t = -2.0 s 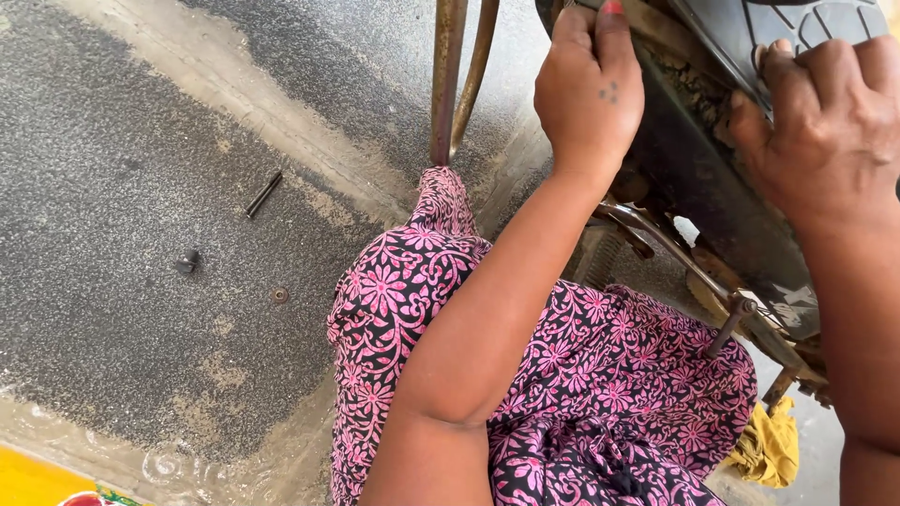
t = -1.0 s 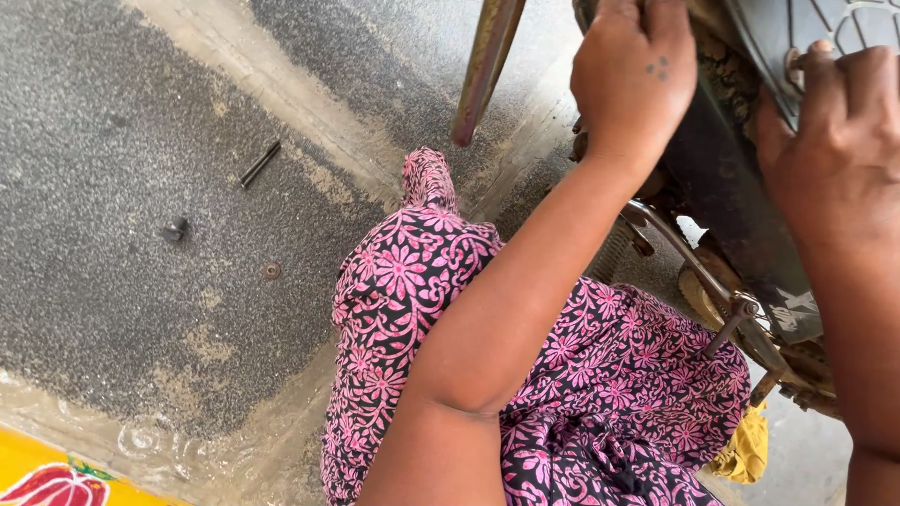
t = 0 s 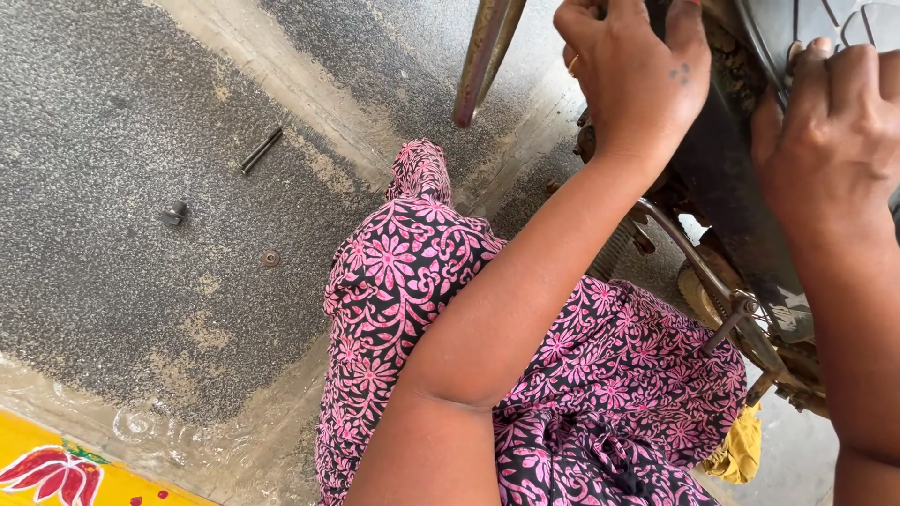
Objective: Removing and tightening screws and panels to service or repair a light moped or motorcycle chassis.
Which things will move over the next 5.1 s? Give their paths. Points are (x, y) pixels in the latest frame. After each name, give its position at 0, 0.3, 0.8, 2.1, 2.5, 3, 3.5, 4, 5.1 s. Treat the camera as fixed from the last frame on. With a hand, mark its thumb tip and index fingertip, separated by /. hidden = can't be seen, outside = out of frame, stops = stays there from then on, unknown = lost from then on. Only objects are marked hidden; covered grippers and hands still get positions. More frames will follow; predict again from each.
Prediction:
left hand: (696, 4)/outside outside (710, 25)/outside (759, 52)/outside (743, 58)/outside (753, 67)/(577, 9) (756, 75)/(583, 16) (742, 80)/(580, 17) (730, 87)/(580, 26)
right hand: (810, 116)/(830, 69) (808, 112)/(829, 57) (805, 109)/(824, 53) (781, 83)/(785, 72) (787, 78)/(797, 79) (794, 78)/(804, 73) (776, 82)/(801, 91) (782, 91)/(804, 80) (782, 104)/(789, 87)

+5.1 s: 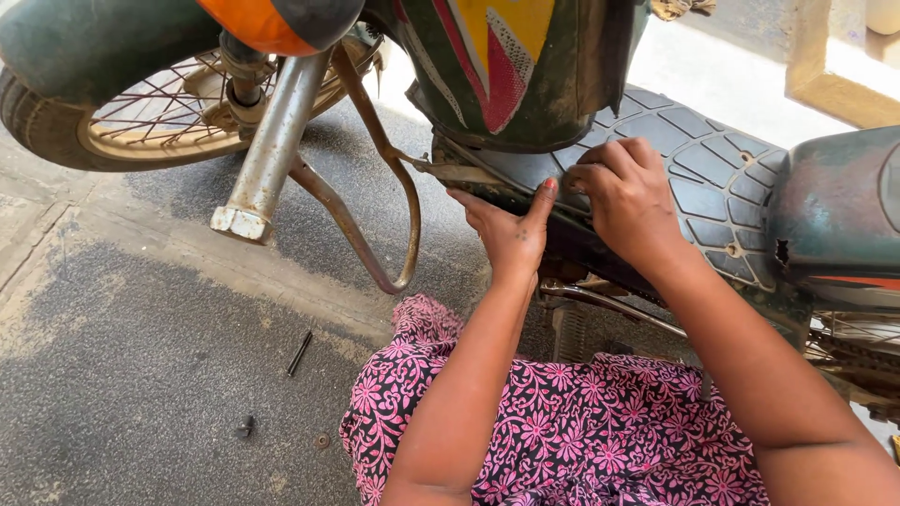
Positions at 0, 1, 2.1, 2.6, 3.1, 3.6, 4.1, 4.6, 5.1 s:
left hand: (554, 184)/(451, 192) (508, 175)/(465, 181) (504, 155)/(497, 171) (497, 144)/(506, 155) (495, 171)/(461, 181) (541, 167)/(464, 185) (545, 169)/(466, 187) (552, 175)/(472, 184) (559, 176)/(479, 177)
right hand: (582, 184)/(575, 175) (588, 174)/(589, 164) (594, 174)/(585, 166) (621, 179)/(605, 153) (615, 176)/(597, 148) (593, 178)/(578, 149) (582, 148)/(585, 137) (592, 120)/(605, 129) (576, 149)/(599, 144)

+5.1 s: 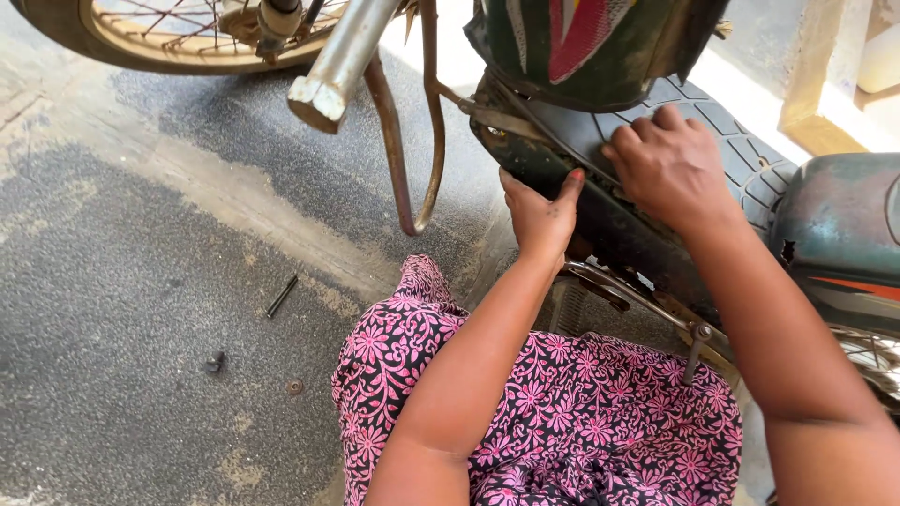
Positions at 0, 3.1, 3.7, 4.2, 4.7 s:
small silver spanner: hidden hidden (658, 481) (729, 493) outside
right hand: (606, 149)/(627, 148) (644, 467)/(654, 446) (665, 492)/(658, 482) (731, 503)/(731, 497) outside

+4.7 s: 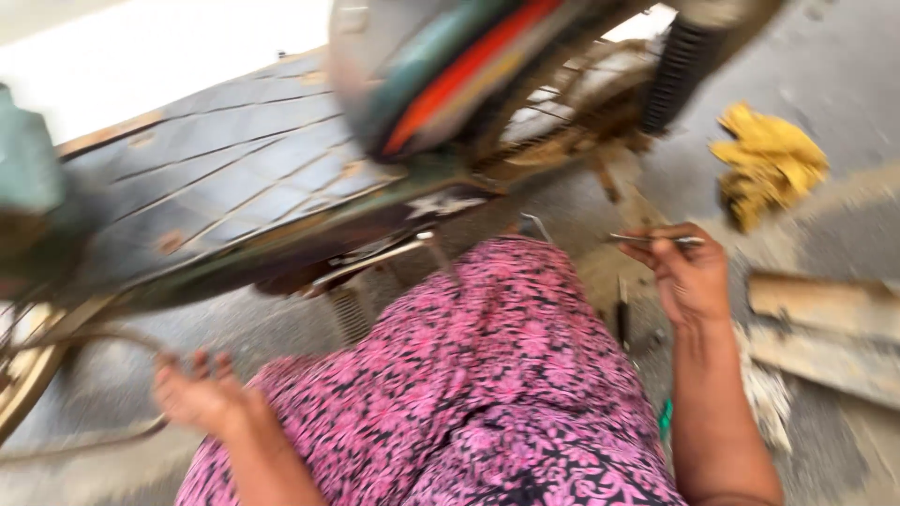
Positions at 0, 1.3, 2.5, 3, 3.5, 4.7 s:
small silver spanner: (652, 240) (237, 256) (221, 267) (191, 260) (177, 254) hidden
footboard bolt: (170, 242) (170, 242) (195, 240) (203, 248) hidden hidden
left hand: (163, 370)/(166, 363) (274, 285)/(290, 282) (219, 295)/(235, 291) (147, 269)/(164, 277) (144, 274)/(152, 263) (132, 277)/(144, 263)
right hand: (660, 241)/(661, 236) (247, 271)/(250, 257) (290, 242)/(284, 235) (290, 238)/(285, 228) (179, 262)/(165, 243) (195, 243)/(199, 215)

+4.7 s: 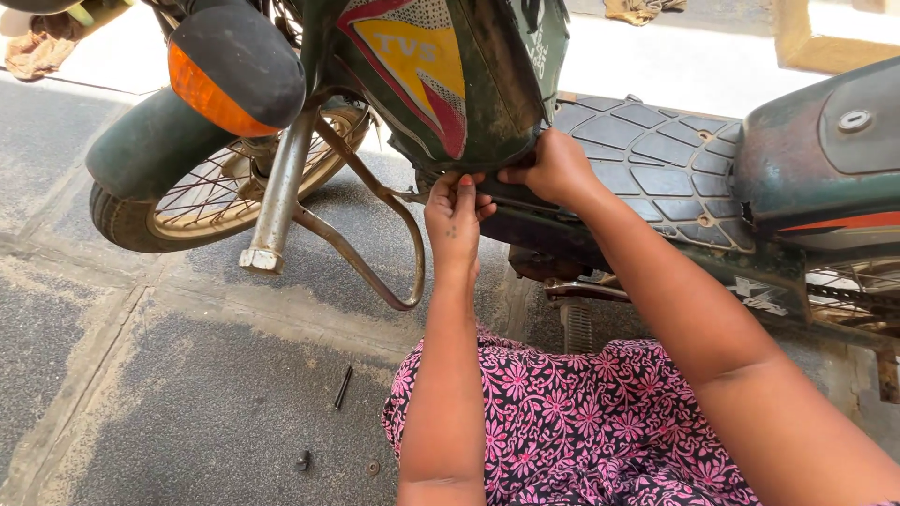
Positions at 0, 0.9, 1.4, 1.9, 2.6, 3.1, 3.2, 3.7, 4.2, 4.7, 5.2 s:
small silver spanner: hidden (519, 210) (531, 221) (512, 210) (508, 183) (481, 183) (481, 190) (551, 224) (599, 191) (570, 176) (564, 176)
left hand: (467, 177)/(472, 172) (495, 222)/(497, 226) (520, 243)/(519, 242) (491, 226)/(485, 221) (473, 174)/(472, 174) (471, 185)/(473, 186) (468, 190)/(473, 198) (566, 250)/(575, 263) (588, 265)/(582, 257) (562, 248)/(558, 238) (563, 249)/(557, 239)
right hand: (505, 181)/(518, 163) (555, 198)/(539, 179) (554, 205)/(540, 190) (546, 208)/(542, 190) (559, 179)/(551, 168) (504, 192)/(500, 177) (511, 195)/(499, 189) (584, 215)/(593, 183) (611, 195)/(606, 187) (584, 170)/(578, 168) (577, 171)/(574, 163)

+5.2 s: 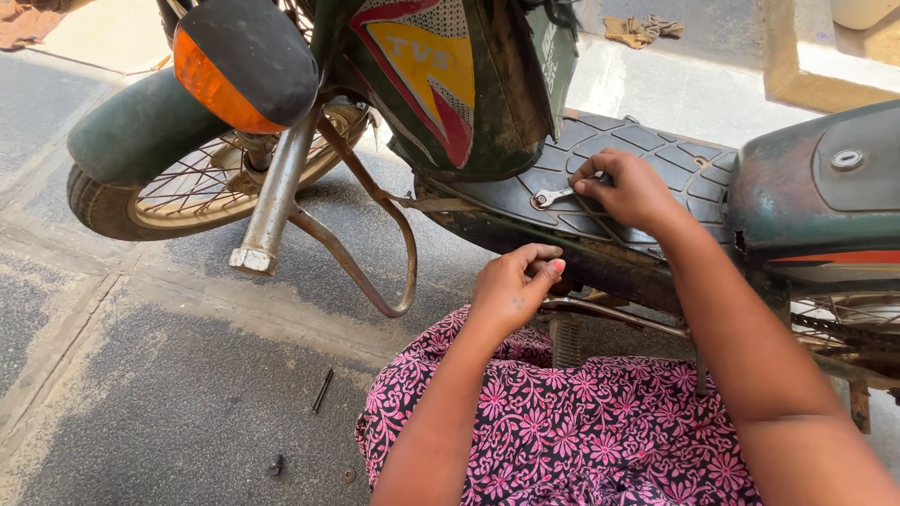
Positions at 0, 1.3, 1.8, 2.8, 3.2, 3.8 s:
small silver spanner: (567, 193) (501, 208) (500, 205) (577, 197) (571, 196) (579, 215)
left hand: (562, 265)/(556, 254) (475, 204)/(475, 208) (468, 198)/(464, 197) (564, 256)/(566, 258) (567, 258)/(569, 258) (556, 252)/(560, 250)
right hand: (580, 189)/(578, 181) (567, 203)/(558, 195) (579, 190)/(569, 184) (581, 206)/(573, 191) (574, 205)/(569, 189) (590, 226)/(597, 207)

